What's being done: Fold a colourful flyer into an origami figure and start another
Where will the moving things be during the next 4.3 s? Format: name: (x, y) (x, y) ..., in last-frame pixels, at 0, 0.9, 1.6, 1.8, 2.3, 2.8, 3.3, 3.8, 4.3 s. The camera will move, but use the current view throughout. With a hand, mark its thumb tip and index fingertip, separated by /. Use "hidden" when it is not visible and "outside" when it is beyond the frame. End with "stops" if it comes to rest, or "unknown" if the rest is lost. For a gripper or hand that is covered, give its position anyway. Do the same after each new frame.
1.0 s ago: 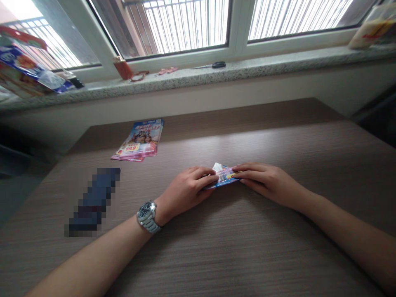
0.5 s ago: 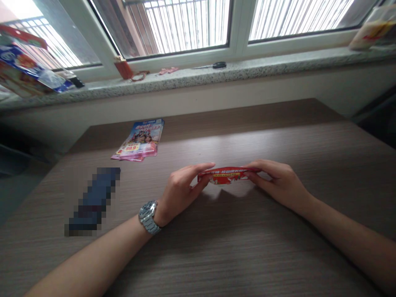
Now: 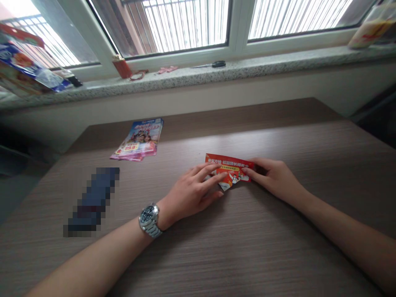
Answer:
left hand: (220, 193)/(228, 176) (222, 199)/(231, 182) (218, 189)/(223, 176) (215, 184)/(218, 171) (216, 185)/(220, 171) (217, 188)/(221, 174) (218, 189)/(222, 173) (217, 189)/(220, 174) (218, 190)/(221, 180)
right hand: (244, 170)/(241, 169) (240, 180)/(230, 177) (240, 188)/(227, 180) (238, 195)/(225, 184) (239, 192)/(226, 182) (239, 189)/(226, 179) (238, 188)/(226, 179) (238, 188)/(227, 180) (238, 188)/(227, 183)

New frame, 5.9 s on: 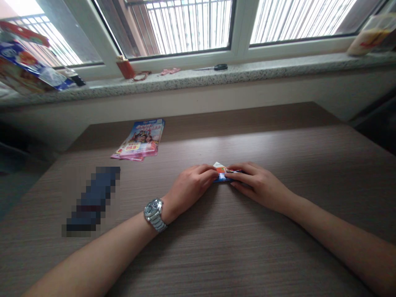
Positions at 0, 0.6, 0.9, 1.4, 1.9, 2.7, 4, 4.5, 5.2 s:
left hand: (217, 179)/(220, 177) (217, 190)/(226, 178) (217, 191)/(224, 178) (218, 191)/(226, 179) (215, 188)/(224, 178) (215, 186)/(226, 175) (217, 189)/(225, 174) stops
right hand: (234, 184)/(224, 178) (238, 186)/(225, 176) (237, 189)/(224, 178) (237, 189)/(225, 177) (237, 189)/(224, 175) (236, 189)/(223, 172) (236, 191)/(223, 175) (241, 187)/(226, 174) (258, 184)/(242, 173)

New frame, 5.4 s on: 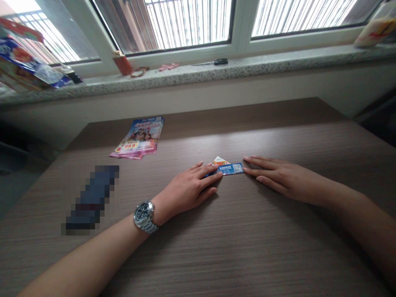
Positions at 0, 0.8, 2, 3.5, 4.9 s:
folded colourful flyer: (224, 167) (223, 167) (220, 168) (221, 169) (225, 182)
left hand: (216, 190)/(224, 175) (218, 191)/(227, 173) (202, 186)/(212, 176) (206, 178)/(212, 173) (213, 177)/(218, 177)
right hand: (260, 180)/(243, 171) (240, 198)/(226, 171) unknown

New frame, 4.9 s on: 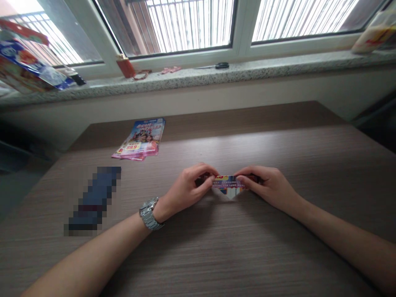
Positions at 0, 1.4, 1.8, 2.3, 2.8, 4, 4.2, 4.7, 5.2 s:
folded colourful flyer: (226, 184) (228, 193) (227, 191) (226, 185) (226, 186) (233, 180) (230, 181) (230, 177) (228, 179)
left hand: (215, 179)/(219, 179) (227, 187)/(226, 188) (225, 184)/(223, 187) (220, 179)/(218, 182) (220, 180)/(218, 183) (208, 172)/(206, 175) (215, 181)/(219, 173) (224, 199)/(228, 177) (223, 202)/(227, 177)
right hand: (238, 179)/(234, 178) (230, 186)/(230, 189) (231, 184)/(231, 188) (240, 178)/(238, 182) (238, 178)/(238, 181) (246, 172)/(242, 174) (243, 174)/(238, 174) (238, 177)/(231, 167) (230, 192)/(223, 168)

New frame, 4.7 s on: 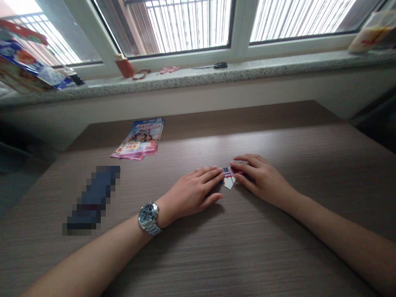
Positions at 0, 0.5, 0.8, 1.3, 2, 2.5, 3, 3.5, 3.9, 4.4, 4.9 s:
folded colourful flyer: (228, 176) (227, 177) (227, 176) (229, 175) (227, 175) (226, 171) (222, 174) (221, 175) (218, 169) (220, 172) (221, 175)
left hand: (222, 197)/(227, 176) (222, 200)/(226, 176) (220, 199)/(226, 176) (216, 193)/(226, 174) (214, 188)/(220, 175) (215, 189)/(221, 175) (215, 188)/(221, 175) (217, 193)/(225, 176) (217, 192)/(223, 173) (216, 189)/(223, 177) (217, 187)/(222, 180)
right hand: (236, 175)/(229, 166) (229, 190)/(222, 166) (232, 188)/(224, 166) unknown

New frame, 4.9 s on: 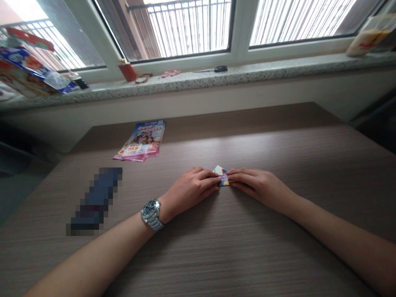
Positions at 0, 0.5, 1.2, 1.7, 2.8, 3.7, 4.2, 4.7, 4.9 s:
folded colourful flyer: (222, 177) (222, 175) (219, 172) (220, 168) (220, 176) stops
left hand: (218, 188)/(224, 181) (217, 185)/(223, 180) (210, 177)/(216, 172) (211, 177)/(215, 172) (213, 181)/(219, 179) (215, 185)/(217, 181) stops
right hand: (235, 185)/(225, 181) (237, 184)/(225, 179) (232, 192)/(219, 181) (224, 186)/(217, 174) (228, 182)/(221, 178) (230, 185)/(224, 183) stops

